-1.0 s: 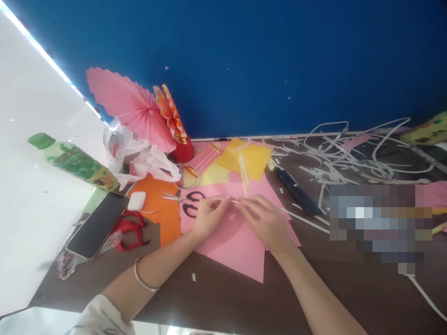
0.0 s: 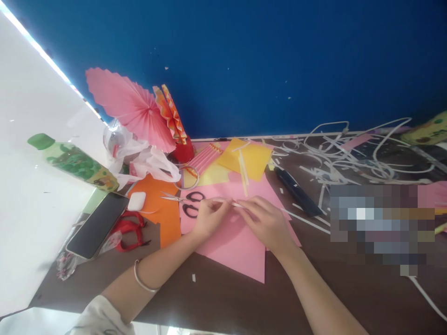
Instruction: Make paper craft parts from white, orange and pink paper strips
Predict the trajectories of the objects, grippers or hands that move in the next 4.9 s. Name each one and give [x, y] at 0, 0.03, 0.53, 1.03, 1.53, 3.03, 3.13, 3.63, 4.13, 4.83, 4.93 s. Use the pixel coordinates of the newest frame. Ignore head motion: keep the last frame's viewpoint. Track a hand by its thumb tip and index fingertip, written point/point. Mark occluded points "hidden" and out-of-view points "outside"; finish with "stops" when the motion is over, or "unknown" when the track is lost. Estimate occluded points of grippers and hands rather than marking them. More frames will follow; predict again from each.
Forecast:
left hand: [232, 199]/[240, 205] [232, 199]/[240, 205] [235, 201]/[240, 207] [237, 205]/[238, 209] [234, 201]/[236, 209] [234, 201]/[240, 203] [234, 200]/[240, 203] [226, 198]/[234, 200] [236, 206]/[235, 194] [237, 205]/[238, 200] [239, 206]/[239, 201]
right hand: [240, 209]/[236, 207] [240, 209]/[236, 207] [241, 208]/[237, 207] [241, 209]/[237, 208] [241, 210]/[237, 207] [241, 206]/[237, 204] [241, 207]/[239, 203] [249, 205]/[243, 204] [246, 207]/[239, 206] [250, 202]/[275, 177] [247, 203]/[256, 185]

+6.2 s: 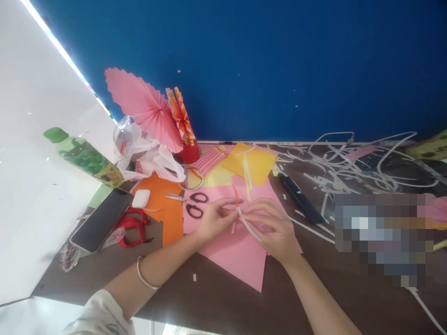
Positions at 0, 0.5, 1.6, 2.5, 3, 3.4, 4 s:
left hand: [244, 212]/[244, 202] [243, 211]/[241, 202] [243, 213]/[240, 197] [253, 229]/[256, 208] [254, 232]/[256, 208] [253, 231]/[253, 205] [252, 232]/[253, 204]
right hand: [245, 219]/[240, 220] [244, 219]/[239, 222] [245, 220]/[241, 222] [250, 209]/[249, 212] stops

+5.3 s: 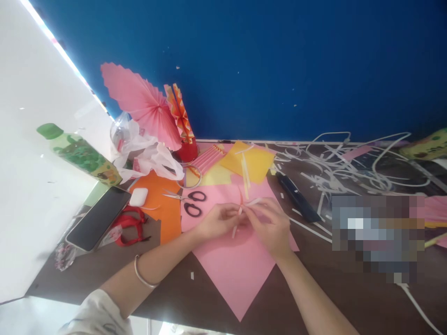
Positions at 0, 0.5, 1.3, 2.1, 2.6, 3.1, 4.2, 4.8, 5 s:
thin pale pink paper strip: [240, 210] [240, 211] [241, 214] [241, 215] [239, 221] [236, 225] stops
left hand: [249, 217]/[251, 214] [245, 214]/[254, 213] [250, 219]/[256, 217] [247, 214]/[257, 218] [247, 215]/[251, 216] [243, 216]/[242, 208] [242, 213]/[245, 205] [244, 216]/[238, 196] [245, 214]/[237, 205]

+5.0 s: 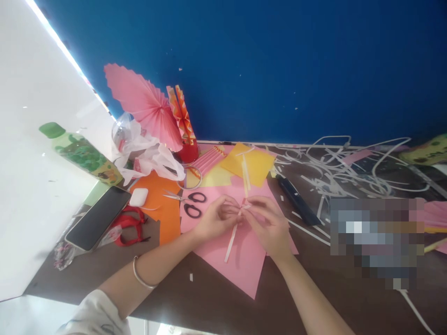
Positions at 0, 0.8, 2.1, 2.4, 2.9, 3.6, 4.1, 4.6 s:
left hand: [245, 217]/[237, 207] [241, 215]/[243, 206] [242, 215]/[243, 201] [249, 222]/[251, 208] [249, 225]/[252, 209] [247, 222]/[239, 201] [248, 219]/[238, 203] [246, 218]/[236, 205]

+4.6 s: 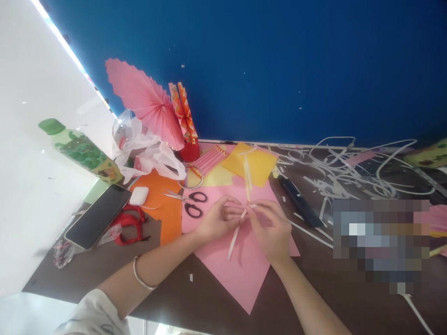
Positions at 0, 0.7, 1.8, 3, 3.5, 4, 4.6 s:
thin pale pink paper strip: [239, 227] [238, 225] [238, 226] [237, 226] [234, 229] [239, 224] [239, 209]
left hand: [249, 219]/[238, 206] [245, 216]/[236, 206] [248, 218]/[238, 209] [247, 219]/[237, 208] [245, 213]/[233, 207] [247, 218]/[238, 209] [230, 207]/[233, 201]
right hand: [251, 208]/[249, 209] [251, 208]/[247, 206] [252, 207]/[247, 206] [252, 207]/[247, 202] [259, 207]/[254, 197] [250, 207]/[252, 202] [247, 208]/[250, 207]

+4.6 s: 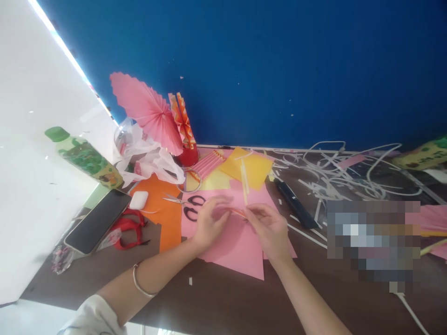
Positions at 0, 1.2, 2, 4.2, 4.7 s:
thin pale pink paper strip: [236, 211] [228, 202] [238, 214] hidden [280, 195]
left hand: [228, 210]/[230, 204] [225, 204]/[221, 207] [232, 215]/[236, 215] [248, 175]/[251, 173] [280, 197]/[281, 201]
right hand: [244, 210]/[246, 210] [244, 211]/[243, 211] [243, 217]/[237, 217] [299, 198]/[296, 194] [283, 201]/[285, 195]

